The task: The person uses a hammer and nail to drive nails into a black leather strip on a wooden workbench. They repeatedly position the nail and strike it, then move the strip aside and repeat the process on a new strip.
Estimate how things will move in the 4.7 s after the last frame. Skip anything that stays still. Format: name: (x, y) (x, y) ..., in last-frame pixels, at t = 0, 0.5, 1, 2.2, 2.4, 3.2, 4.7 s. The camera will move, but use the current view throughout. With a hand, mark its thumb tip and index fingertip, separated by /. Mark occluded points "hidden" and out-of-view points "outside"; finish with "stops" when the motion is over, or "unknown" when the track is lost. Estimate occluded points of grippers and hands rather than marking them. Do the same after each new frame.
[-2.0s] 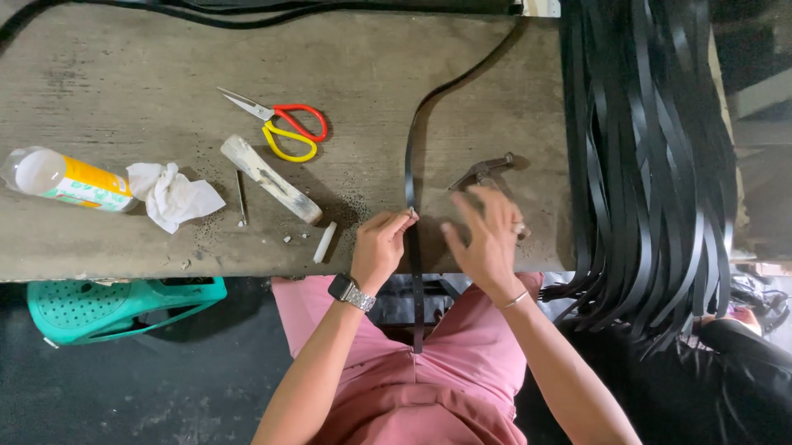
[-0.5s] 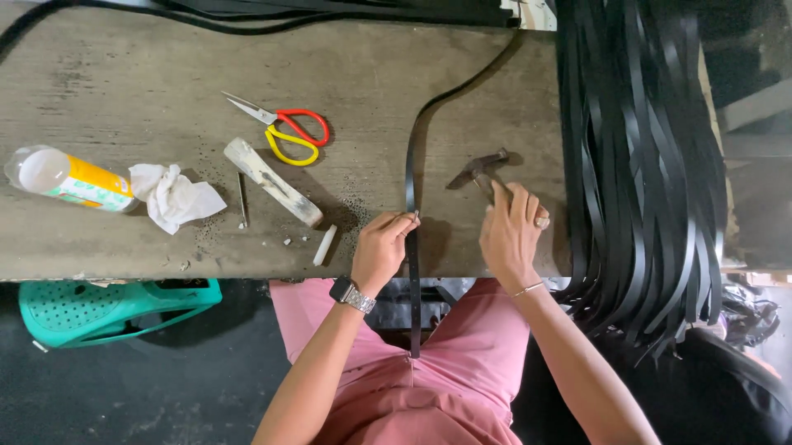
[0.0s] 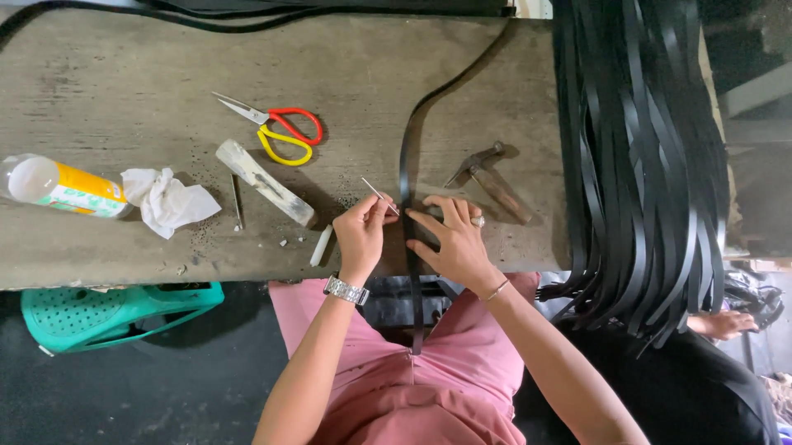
nail-like metal punch: (380, 195) (388, 205) (402, 211) (406, 213) (406, 213) (413, 218) (414, 219)
left hand: (385, 201)/(395, 204) (390, 207)/(399, 209) (403, 215)/(409, 219) (402, 218)/(413, 220) (402, 218)/(413, 220) (408, 221)/(416, 223) (411, 223)/(417, 225)
right hand: (409, 243)/(412, 218) (411, 253)/(414, 239) (409, 253)/(419, 227) (409, 252)/(418, 226) (409, 253)/(416, 225) (489, 201)/(504, 186) (472, 212)/(480, 191)

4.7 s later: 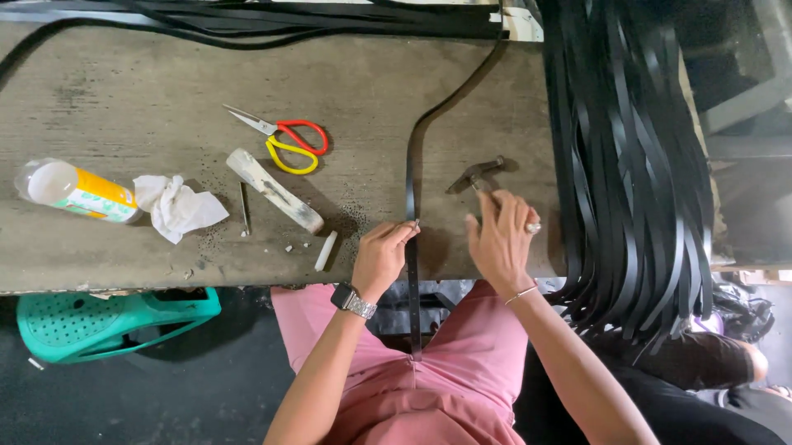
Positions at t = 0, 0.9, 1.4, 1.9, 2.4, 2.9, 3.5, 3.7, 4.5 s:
wooden-handled hammer: (491, 195) (491, 194) (491, 194) (489, 193) (445, 213) (470, 200) (484, 190) stops
nail-like metal punch: (415, 225) (399, 214) (401, 214) (410, 217) (410, 220) (411, 216) (398, 208) (378, 197) (392, 290)
black leather strip: (411, 151) (407, 154) (407, 155) (406, 156) (406, 156) (406, 156) (405, 156) (405, 157) (405, 168)
left hand: (411, 229)/(417, 231) (402, 217)/(407, 218) (401, 217)/(410, 218) (402, 221)/(414, 220) (406, 223)/(414, 226) (406, 224)/(414, 226) (393, 212)/(404, 216) (382, 204)/(389, 201) (393, 294)/(404, 313)
right hand: (469, 219)/(477, 199) (412, 259)/(418, 230) (412, 260)/(419, 233) (490, 206)/(504, 197) (450, 238)/(465, 224) (471, 221)/(482, 218) (409, 245)/(416, 221) (410, 243)/(414, 219) (409, 243)/(415, 206)

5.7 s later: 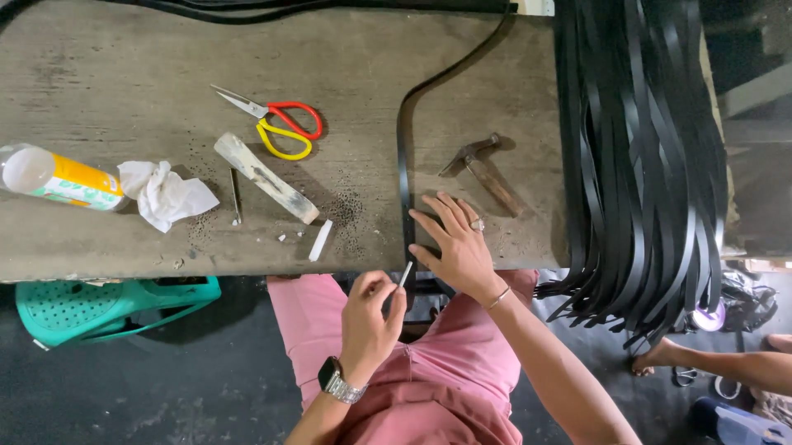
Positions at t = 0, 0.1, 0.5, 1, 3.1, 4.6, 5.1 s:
nail-like metal punch: (401, 283) (385, 267) (367, 221) (366, 227) stops
black leather strip: (402, 143) (401, 143) (399, 139) (396, 143) (530, 155) outside hidden
left hand: (399, 288)/(397, 293) (387, 270)/(384, 275) (369, 228)/(360, 222) (415, 288)/(408, 298) (418, 107)/(435, 100) (355, 25)/(358, 10) (486, 128)/(493, 124)
right hand: (408, 245)/(410, 213) (408, 244)/(413, 213) (402, 248)/(415, 215) (407, 248)/(410, 238) (722, 307)/(715, 296) (458, 41)/(455, 36) (603, 232)/(605, 223)

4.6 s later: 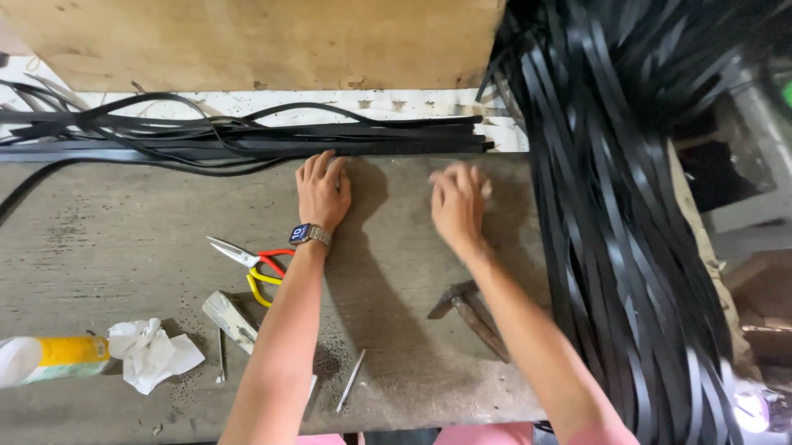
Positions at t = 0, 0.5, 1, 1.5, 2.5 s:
black leather strip: hidden hidden (590, 336) (592, 353) (391, 255)
left hand: (342, 174)/(345, 162) (469, 275)/(476, 272) (582, 441)/outside outside (404, 431)/(391, 413)
right hand: (437, 191)/(434, 188) (601, 387)/(601, 380) outside (555, 427)/(541, 427) (402, 417)/(395, 390)

